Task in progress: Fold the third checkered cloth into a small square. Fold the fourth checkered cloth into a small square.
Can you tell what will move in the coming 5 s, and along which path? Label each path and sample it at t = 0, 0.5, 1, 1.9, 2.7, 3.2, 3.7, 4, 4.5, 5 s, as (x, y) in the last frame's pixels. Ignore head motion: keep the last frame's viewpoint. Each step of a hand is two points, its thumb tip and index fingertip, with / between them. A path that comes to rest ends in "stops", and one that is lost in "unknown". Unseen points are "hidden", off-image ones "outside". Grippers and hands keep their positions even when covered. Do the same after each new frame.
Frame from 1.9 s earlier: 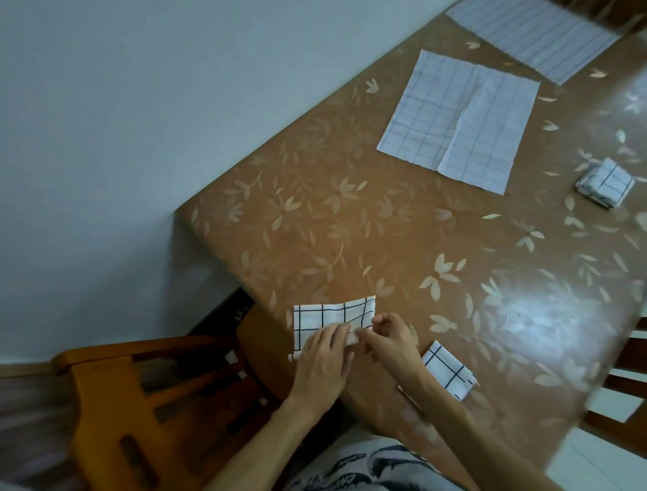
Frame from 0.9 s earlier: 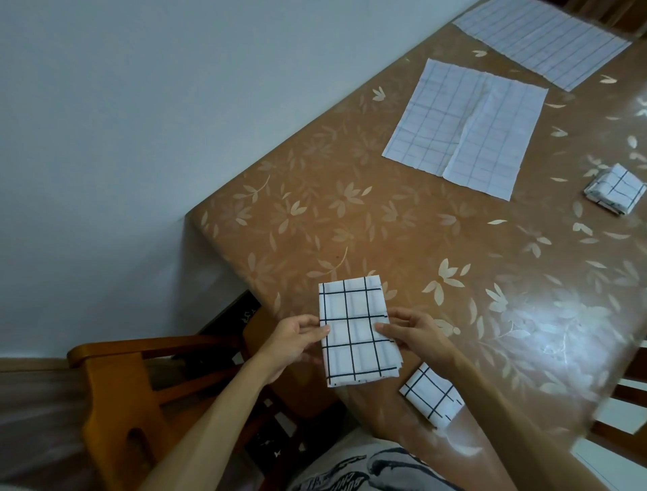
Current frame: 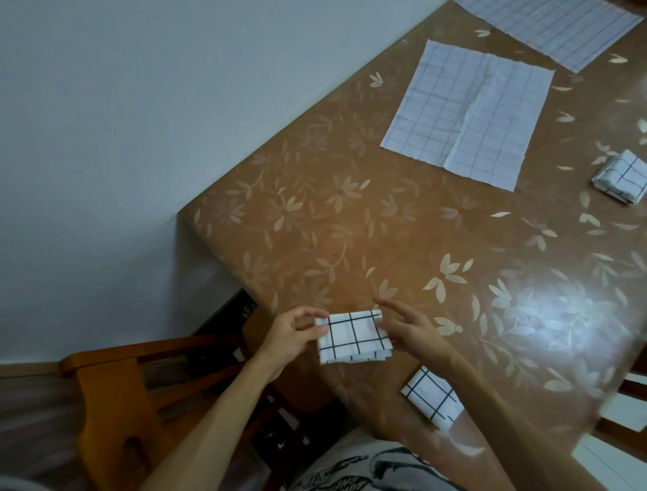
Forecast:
white checkered cloth: (354, 337) (350, 302) (343, 301) (381, 303) (471, 316) (456, 318) (471, 310) (471, 318) stops
left hand: (328, 328)/(328, 318) (325, 319)/(335, 285) (330, 313)/(333, 283) (363, 294)/(360, 287) (433, 331)/(444, 317) (425, 329)/(454, 303) (421, 351)/(419, 334) (440, 423)/(434, 397) outside/(552, 486) outside
right hand: (376, 320)/(371, 303) (364, 293)/(368, 284) (343, 305)/(344, 281) (392, 279)/(398, 270) (439, 328)/(455, 294) (470, 304)/(482, 280) (474, 336)/(464, 324) (548, 438)/(511, 400) outside outside

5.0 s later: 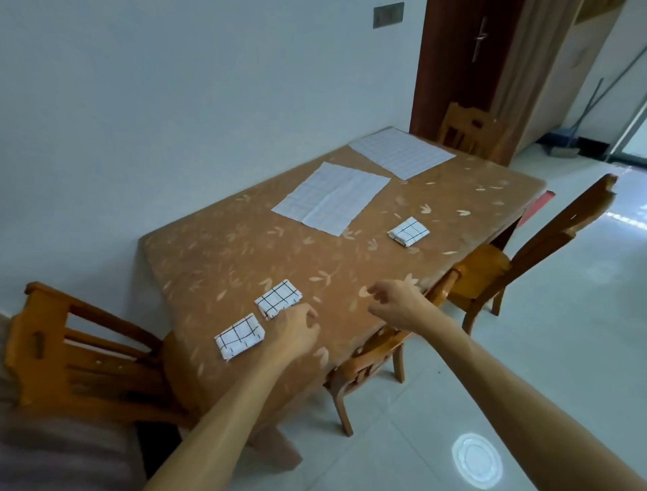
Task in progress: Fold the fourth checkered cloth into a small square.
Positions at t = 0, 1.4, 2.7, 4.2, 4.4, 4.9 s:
white checkered cloth: (332, 196) (334, 197) (339, 225) (355, 272) (358, 274) (359, 276)
left hand: (313, 322)/(318, 314) (335, 233)/(341, 233) (308, 261)/(313, 251) (357, 312)/(338, 300) (356, 306)/(346, 300) (339, 304)/(333, 298)
right hand: (368, 302)/(366, 290) (361, 220)/(354, 218) (368, 220)/(368, 223) (406, 234)/(405, 237) (406, 233)/(408, 237) (407, 227)/(409, 231)

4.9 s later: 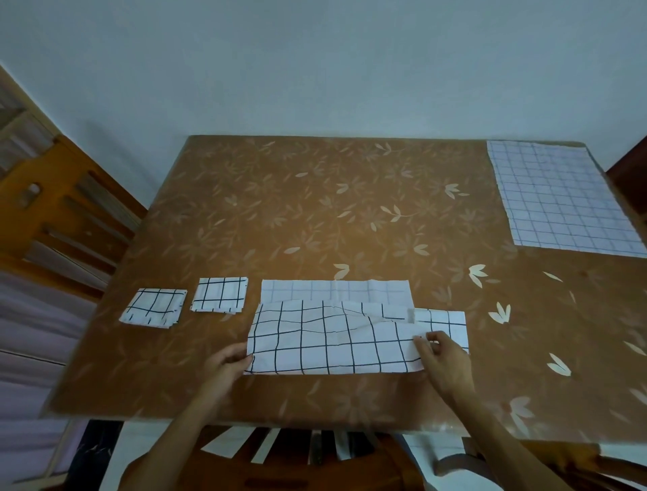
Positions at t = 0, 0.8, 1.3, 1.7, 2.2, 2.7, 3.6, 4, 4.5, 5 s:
white checkered cloth: (336, 330) (329, 352) (328, 353) (325, 355) (326, 352) (302, 344) (298, 353) (307, 358) (319, 340) (312, 354)
left hand: (250, 361)/(251, 348) (247, 386)/(240, 366) (250, 380)/(235, 362) (249, 373)/(241, 370) (253, 372)/(249, 377) (276, 362)/(271, 364) (270, 377)/(273, 366) (264, 389)/(267, 374) (315, 362)/(302, 329) (310, 329)/(309, 326)
right hand: (420, 335)/(423, 339) (412, 389)/(417, 372) (403, 400)/(410, 386) (403, 380)/(404, 385) (399, 368)/(399, 361) (309, 360)/(304, 353) (341, 353)/(339, 369) (343, 364)/(337, 368) (344, 357)/(345, 343) (351, 336)/(376, 293)

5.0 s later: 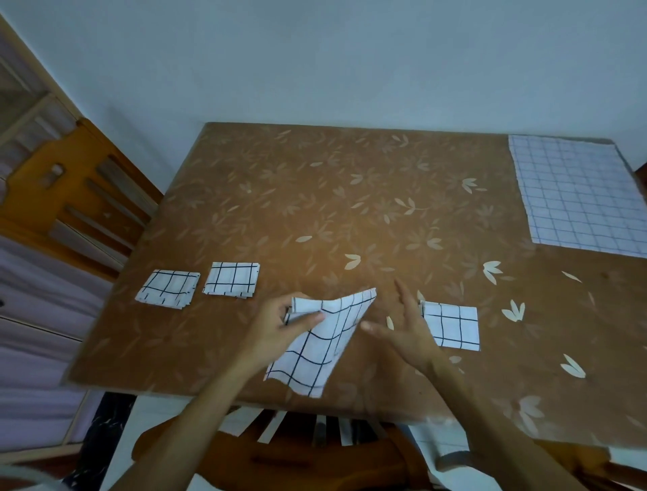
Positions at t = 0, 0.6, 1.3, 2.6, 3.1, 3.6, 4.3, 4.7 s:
white checkered cloth: (321, 338) (316, 338) (338, 337) (329, 341) (332, 338) (337, 322) (338, 311) (333, 333)
left hand: (320, 314)/(319, 311) (277, 294)/(276, 293) (327, 329)/(328, 318) (273, 312)/(290, 321) (297, 351)/(301, 317) (328, 324)/(327, 312) (309, 318)/(318, 305) (307, 314)/(313, 321)
right hand: (361, 323)/(388, 283) (364, 313)/(357, 319) (339, 294)/(350, 308) (381, 312)/(371, 320) (365, 315)/(362, 318) (345, 300)/(333, 306) (363, 315)/(350, 307) (372, 308)/(353, 315)

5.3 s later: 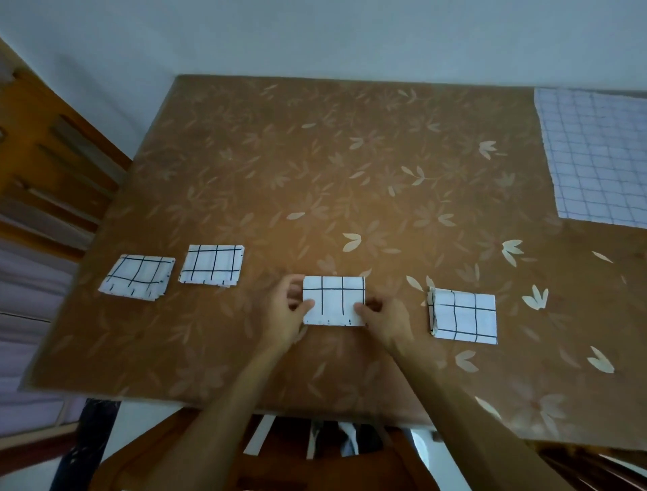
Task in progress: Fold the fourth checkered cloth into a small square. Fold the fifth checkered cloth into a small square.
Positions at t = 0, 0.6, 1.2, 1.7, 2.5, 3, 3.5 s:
left hand: (312, 301)/(306, 280) (328, 306)/(327, 280) (325, 306)/(321, 276) (316, 300)/(312, 268) (446, 330)/(447, 324) outside outside
right hand: (358, 304)/(360, 303) (330, 305)/(335, 277) (336, 305)/(345, 278) (350, 307)/(354, 277) (542, 375)/(523, 348) outside outside

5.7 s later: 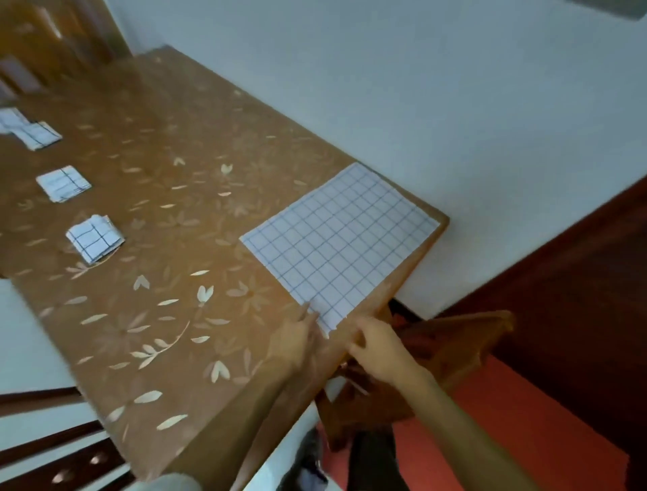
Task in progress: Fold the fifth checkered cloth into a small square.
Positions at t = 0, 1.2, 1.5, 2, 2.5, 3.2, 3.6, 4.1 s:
white checkered cloth: (342, 243) (314, 266) (306, 288) (283, 304) (285, 299) (285, 309) stops
left hand: (326, 336)/(322, 318) (291, 348)/(275, 316) (226, 378)/(233, 356) (229, 374)/(232, 384) (231, 351)/(232, 351) (235, 343)/(233, 348) (275, 326)/(270, 314) (275, 342)/(260, 326)
right hand: (349, 344)/(352, 338) (332, 304)/(323, 302) (341, 325)/(330, 323) (376, 309)/(367, 303) (346, 256)/(342, 262) (315, 242)/(317, 237) (306, 303)/(296, 290) (343, 284)/(338, 269)

